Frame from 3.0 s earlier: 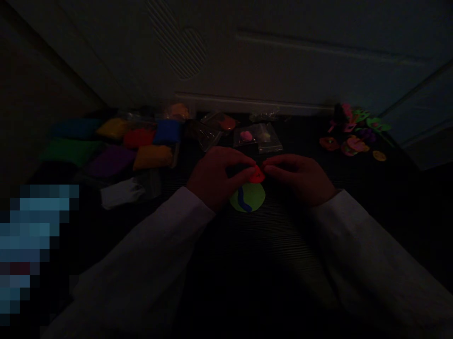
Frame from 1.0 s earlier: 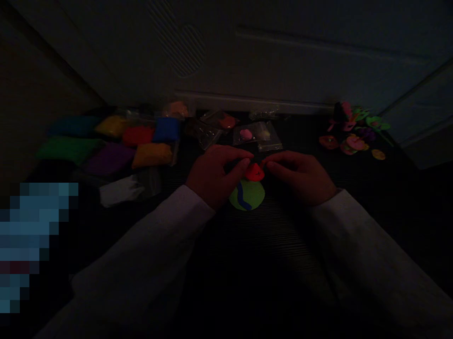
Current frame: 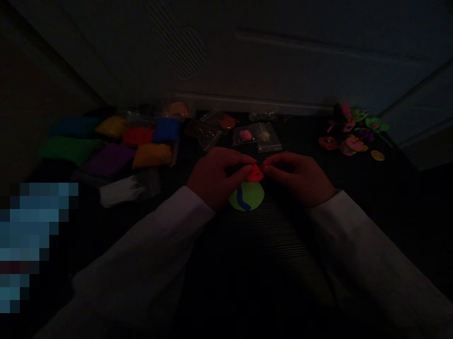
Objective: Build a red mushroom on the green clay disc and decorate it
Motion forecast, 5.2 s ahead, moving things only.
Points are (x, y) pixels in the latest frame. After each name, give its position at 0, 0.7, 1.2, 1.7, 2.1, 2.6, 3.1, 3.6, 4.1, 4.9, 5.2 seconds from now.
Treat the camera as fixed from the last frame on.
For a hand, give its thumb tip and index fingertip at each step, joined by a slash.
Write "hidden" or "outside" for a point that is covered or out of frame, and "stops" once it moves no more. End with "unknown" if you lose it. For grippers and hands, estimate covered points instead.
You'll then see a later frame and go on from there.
left hand: (253, 168)/(256, 164) (253, 168)/(255, 161) (255, 170)/(257, 164) (255, 170)/(257, 164) (254, 171)/(257, 165) (246, 161)/(249, 154) unknown
right hand: (264, 171)/(262, 167) (264, 171)/(260, 164) (263, 170)/(260, 166) (263, 172)/(260, 167) (264, 169)/(262, 164) (275, 156)/(270, 154) (300, 145)/(295, 141) (283, 151)/(279, 152) (273, 159)/(268, 158) (268, 163)/(262, 161) (264, 170)/(259, 166)

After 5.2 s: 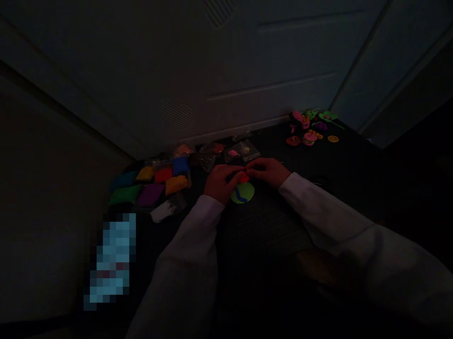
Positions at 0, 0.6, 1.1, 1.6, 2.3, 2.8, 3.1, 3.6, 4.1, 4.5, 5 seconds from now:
left hand: (242, 174)/(243, 168) (243, 174)/(243, 170) (241, 175)/(243, 169) (222, 166)/(225, 163) (223, 167)/(225, 165) (223, 168)/(225, 165) (223, 168)/(225, 165) stops
right hand: (247, 173)/(244, 171) (247, 172)/(245, 172) (250, 165)/(250, 165) (262, 153)/(260, 151) (259, 155)/(256, 151) (257, 157)/(255, 153) (256, 157)/(255, 154) (259, 152)/(261, 155) (257, 153)/(262, 159) (258, 152)/(257, 154) (253, 159)/(256, 159)

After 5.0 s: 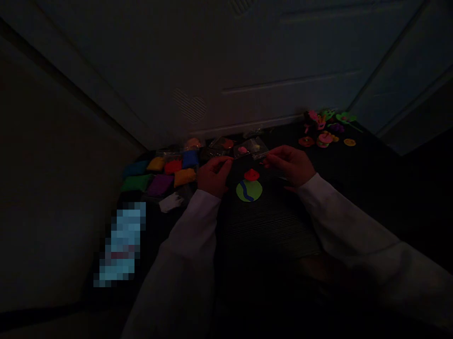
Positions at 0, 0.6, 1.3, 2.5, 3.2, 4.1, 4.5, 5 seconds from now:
pink plastic sculpting knife: hidden hidden (295, 188) (295, 188) (295, 188) (283, 166) (258, 165) (257, 168)
left hand: (230, 161)/(232, 159) (252, 169)/(257, 167) (234, 175)/(232, 175) (224, 190)/(222, 171) (225, 183)/(228, 177) (245, 170)/(245, 165) (250, 185)/(250, 167) (249, 180)/(253, 169)
right hand: (266, 157)/(268, 157) (257, 173)/(255, 171) (280, 156)/(274, 153) (309, 166)/(307, 164) (315, 170)/(310, 166) (293, 172)/(288, 169) (269, 169)/(264, 168) (268, 171)/(263, 170)

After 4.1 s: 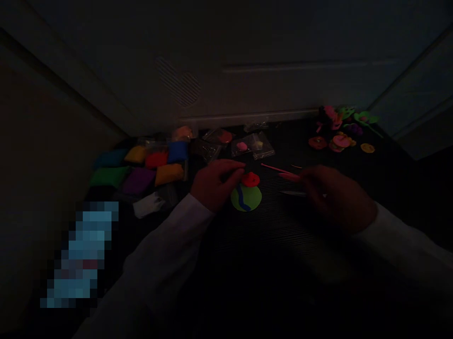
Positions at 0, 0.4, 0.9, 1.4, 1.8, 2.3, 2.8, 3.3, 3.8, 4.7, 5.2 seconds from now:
pink plastic sculpting knife: (294, 178) (260, 171) (259, 174) (260, 175) (260, 175) (266, 177) (263, 180) (264, 178) (271, 165) (291, 167) (291, 167)
left hand: (243, 175)/(244, 168) (248, 192)/(249, 170) (247, 186)/(253, 172) (247, 186)/(253, 172) (247, 185)/(253, 172) (246, 185)/(253, 172) (246, 186)/(253, 172) (246, 186)/(252, 172) (245, 187)/(253, 169) (234, 192)/(240, 185) (252, 212)/(243, 189)
right hand: (303, 183)/(297, 177) (272, 175)/(266, 173) (271, 177)/(265, 175) (270, 176)/(265, 175) (270, 177)/(265, 175) (275, 177)/(274, 176) (272, 179)/(272, 178) (272, 178)/(271, 178) (278, 169)/(274, 164) (257, 190)/(254, 163) (255, 188)/(249, 165)

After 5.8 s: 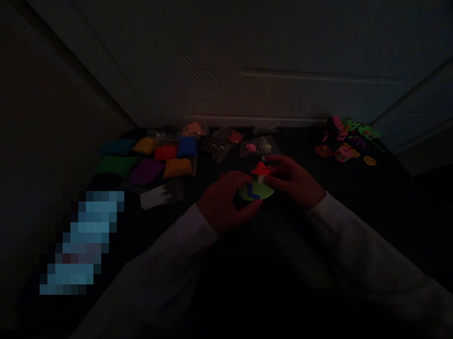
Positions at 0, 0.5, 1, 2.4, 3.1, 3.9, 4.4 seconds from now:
left hand: (259, 202)/(255, 185) (248, 194)/(257, 184) (249, 196)/(256, 186) (251, 196)/(256, 186) (252, 196)/(259, 183) (250, 196)/(257, 164) (248, 180)/(237, 157)

